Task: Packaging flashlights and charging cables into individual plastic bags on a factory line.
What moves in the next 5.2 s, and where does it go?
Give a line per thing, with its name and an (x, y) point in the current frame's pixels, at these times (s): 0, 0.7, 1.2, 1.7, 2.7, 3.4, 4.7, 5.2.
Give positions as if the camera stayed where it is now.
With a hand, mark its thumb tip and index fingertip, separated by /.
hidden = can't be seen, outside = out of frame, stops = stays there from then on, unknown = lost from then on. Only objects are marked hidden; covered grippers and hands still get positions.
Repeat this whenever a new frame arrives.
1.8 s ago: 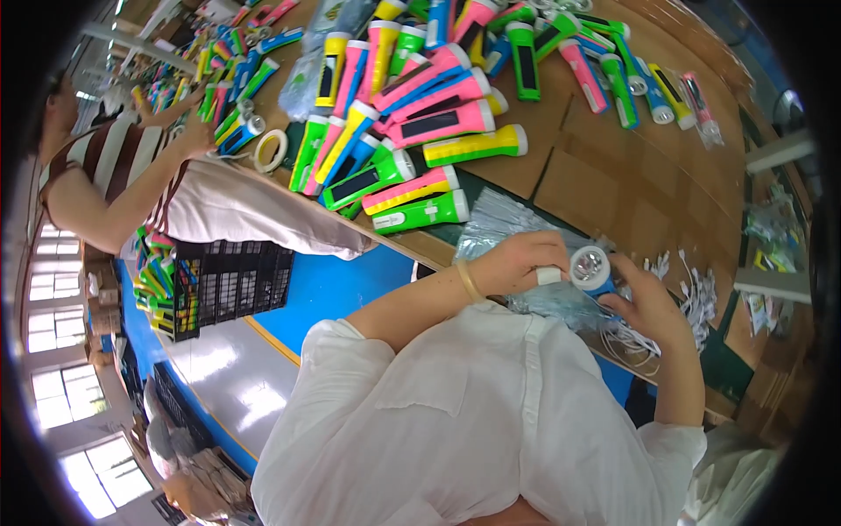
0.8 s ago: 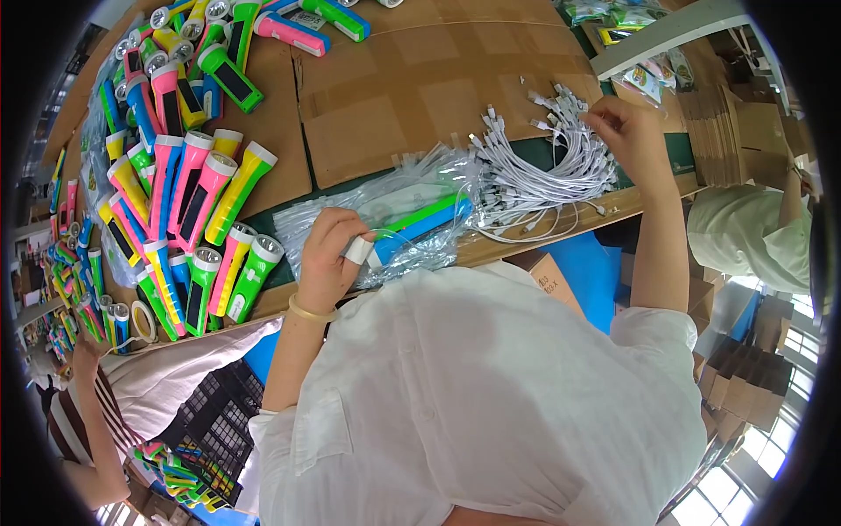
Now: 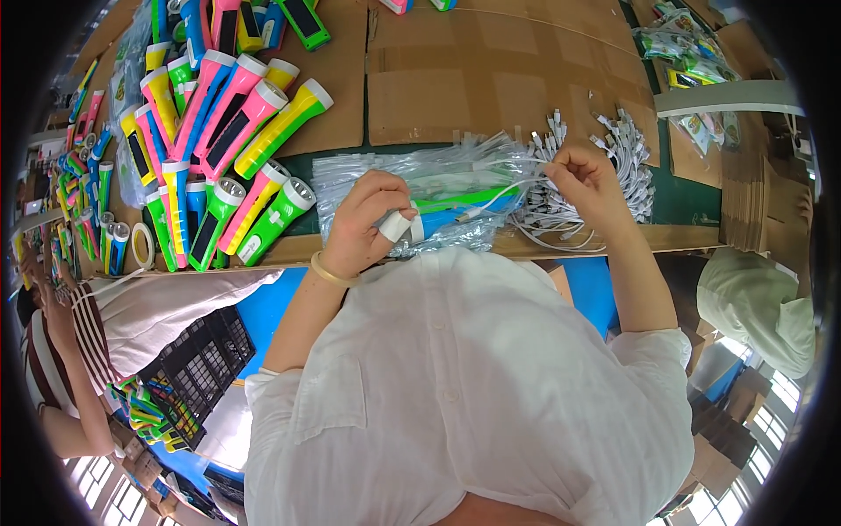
blue and green flashlight: (464, 210) (466, 211) (448, 219) (451, 218) hidden hidden hidden hidden
clear plastic bag: (465, 195) (466, 196) (433, 201) (434, 204) hidden hidden hidden hidden
clear plastic bag: hidden hidden hidden hidden (477, 186) (463, 191) (436, 199) (436, 192)
white charging cable: (515, 187) (511, 172) (444, 198) hidden hidden hidden hidden hidden
left hand: (412, 215)/(407, 206) (414, 222)/(410, 213) (390, 217)/(384, 206) (383, 222)/(381, 214) (424, 207)/(431, 190) (432, 187)/(428, 172) (392, 187)/(389, 175) (386, 203)/(390, 194)
right hand: (545, 170)/(558, 182) (545, 191)/(559, 199) (468, 205)/(469, 195) (453, 204)/(455, 192) (630, 41)/(631, 26) (451, 164)/(452, 165) (425, 180)/(413, 170) (474, 171)/(465, 161)

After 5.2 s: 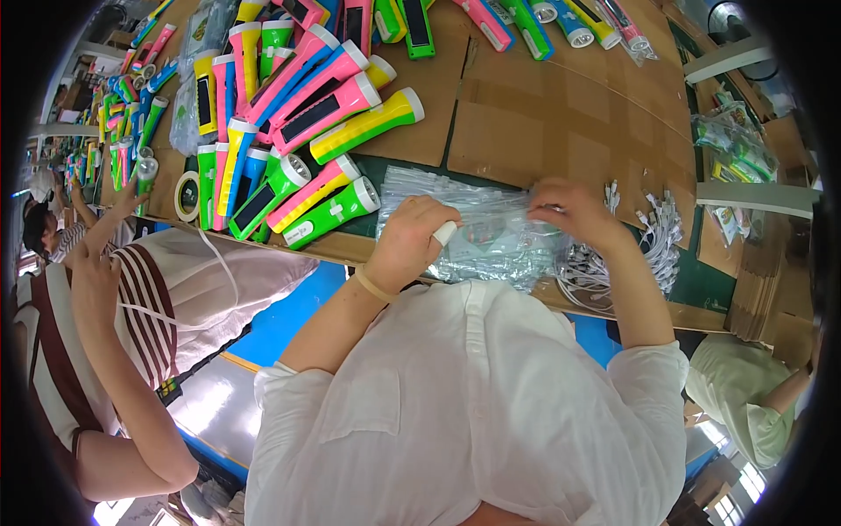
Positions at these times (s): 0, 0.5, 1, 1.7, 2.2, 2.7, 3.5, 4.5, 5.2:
yellow and green flashlight: (367, 126) (381, 129) (567, 218) (537, 229) (524, 250) (520, 254) (526, 255) (505, 262) (562, 243)
clear plastic bag: (497, 230) (532, 254) (518, 257) (519, 265) (532, 241) (525, 244) (528, 244) (508, 263) (550, 234)
white charging cable: hidden hidden hidden hidden hidden (668, 209) (597, 216) hidden hidden
left hand: (450, 228)/(457, 221) (495, 268)/(505, 264) (486, 245)/(490, 240) (481, 255)/(484, 249) (472, 230)/(471, 223) (477, 237)/(476, 226) (479, 242)/(477, 232) (466, 236)/(471, 230) (472, 232)/(488, 221)
right hand: (532, 220)/(527, 207) (421, 132)/(403, 97) (600, 238)/(591, 191) (544, 254)/(535, 217) (617, 247)/(621, 245) (680, 229)/(677, 227) (641, 218)/(638, 234) (490, 245)/(494, 234) (616, 218)/(616, 214)

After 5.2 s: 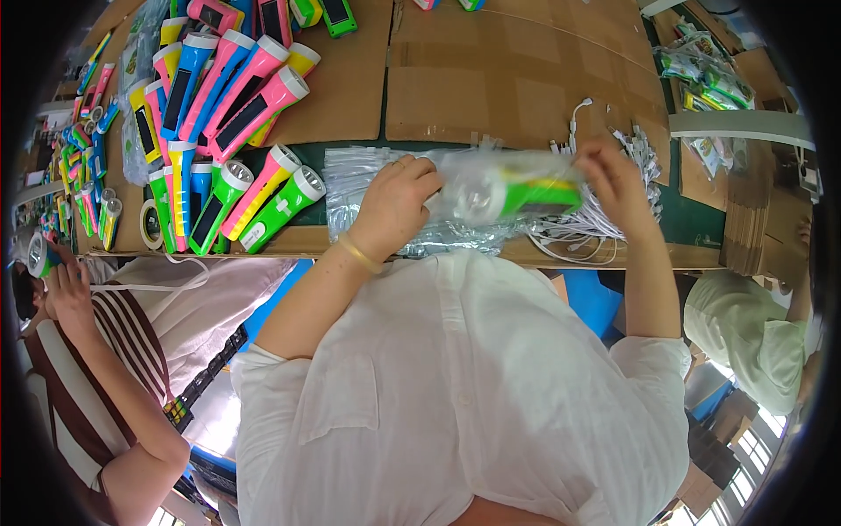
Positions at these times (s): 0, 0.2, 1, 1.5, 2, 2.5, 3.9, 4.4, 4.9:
yellow and green flashlight: (522, 195) (663, 54) hidden hidden hidden hidden hidden hidden hidden
blue and green flashlight: (470, 4) (470, 4) (470, 4) (470, 4) (470, 4) outside (481, 216) (501, 205) (492, 207)
clear plastic bag: (510, 187) (678, 55) hidden hidden hidden hidden hidden hidden hidden
clear plastic bag: hidden (495, 194) (476, 203) (458, 204) (464, 187) (496, 189) (480, 230) (488, 193) (485, 195)
white charging cable: hidden hidden hidden hidden hidden hidden hidden (586, 136) (534, 185)
left hand: (425, 199)/(440, 184) (441, 197)/(444, 186) (437, 180)/(444, 162) (412, 172)/(409, 159) (384, 195)/(406, 172) (441, 225)/(450, 221) (450, 224)/(454, 215) (438, 211)/(435, 200) (437, 210)/(431, 199)
right hand: (580, 160)/(580, 155) (698, 70)/(700, 71) (471, 174)/(471, 165) (445, 174)/(431, 159) (496, 154)/(489, 144) (472, 11)/outside (503, 222)/(485, 198) (596, 157)/(598, 154) (572, 170)/(582, 193)

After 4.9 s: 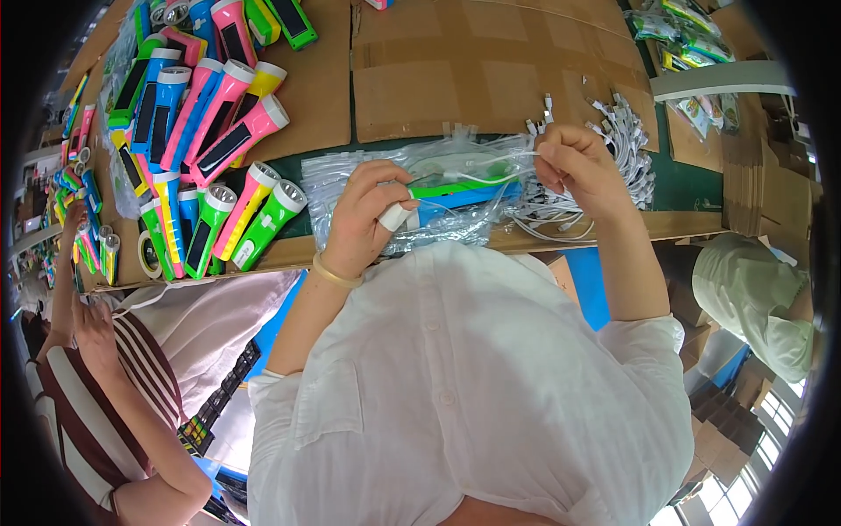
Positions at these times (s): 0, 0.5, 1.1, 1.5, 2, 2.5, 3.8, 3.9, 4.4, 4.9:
blue and green flashlight: (461, 196) (439, 206) (459, 205) (492, 203) hidden hidden (630, 24) stops
blue and green flashlight: outside outside outside outside outside outside outside outside (495, 55) (443, 150)
clear plastic bag: (461, 184) (432, 197) (452, 190) (481, 191) hidden hidden (626, 27) stops
clear plastic bag: hidden hidden hidden hidden (485, 186) (465, 191) (462, 167) (473, 169) (474, 172) (459, 203)
white charging cable: (506, 167) (431, 190) (460, 185) hidden hidden hidden hidden hidden hidden hidden
left hand: (414, 207)/(405, 196) (384, 206)/(377, 196) (367, 211)/(365, 205) (406, 190)/(418, 177) (429, 175)/(436, 161) (432, 175)/(435, 163) (392, 192)/(399, 179) (404, 203)/(414, 191) (422, 200)/(420, 191) (432, 194)/(428, 183)
right hand: (543, 145)/(558, 168) (433, 197)/(443, 183) (506, 179)/(510, 168) (545, 157)/(544, 151) (621, 25)/(626, 13) (476, 159)/(475, 149) outside outside (560, 51)/(535, 39) (480, 181)/(442, 114)

